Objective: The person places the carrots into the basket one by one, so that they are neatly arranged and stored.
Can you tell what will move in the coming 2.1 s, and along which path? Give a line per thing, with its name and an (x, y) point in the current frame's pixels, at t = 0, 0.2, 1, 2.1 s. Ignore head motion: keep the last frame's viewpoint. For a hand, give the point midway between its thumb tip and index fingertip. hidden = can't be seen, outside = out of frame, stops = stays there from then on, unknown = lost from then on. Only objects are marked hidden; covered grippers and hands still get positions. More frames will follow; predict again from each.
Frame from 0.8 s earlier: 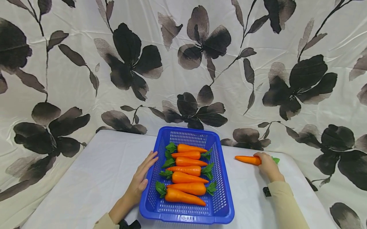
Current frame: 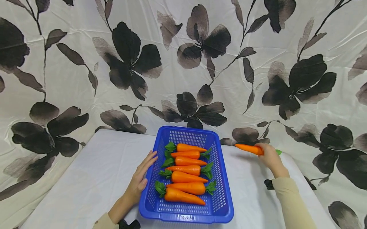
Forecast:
orange carrot with green leaves: (255, 149) (255, 145) (240, 137) (194, 175)
right hand: (251, 150) (252, 146) (237, 138) (195, 175)

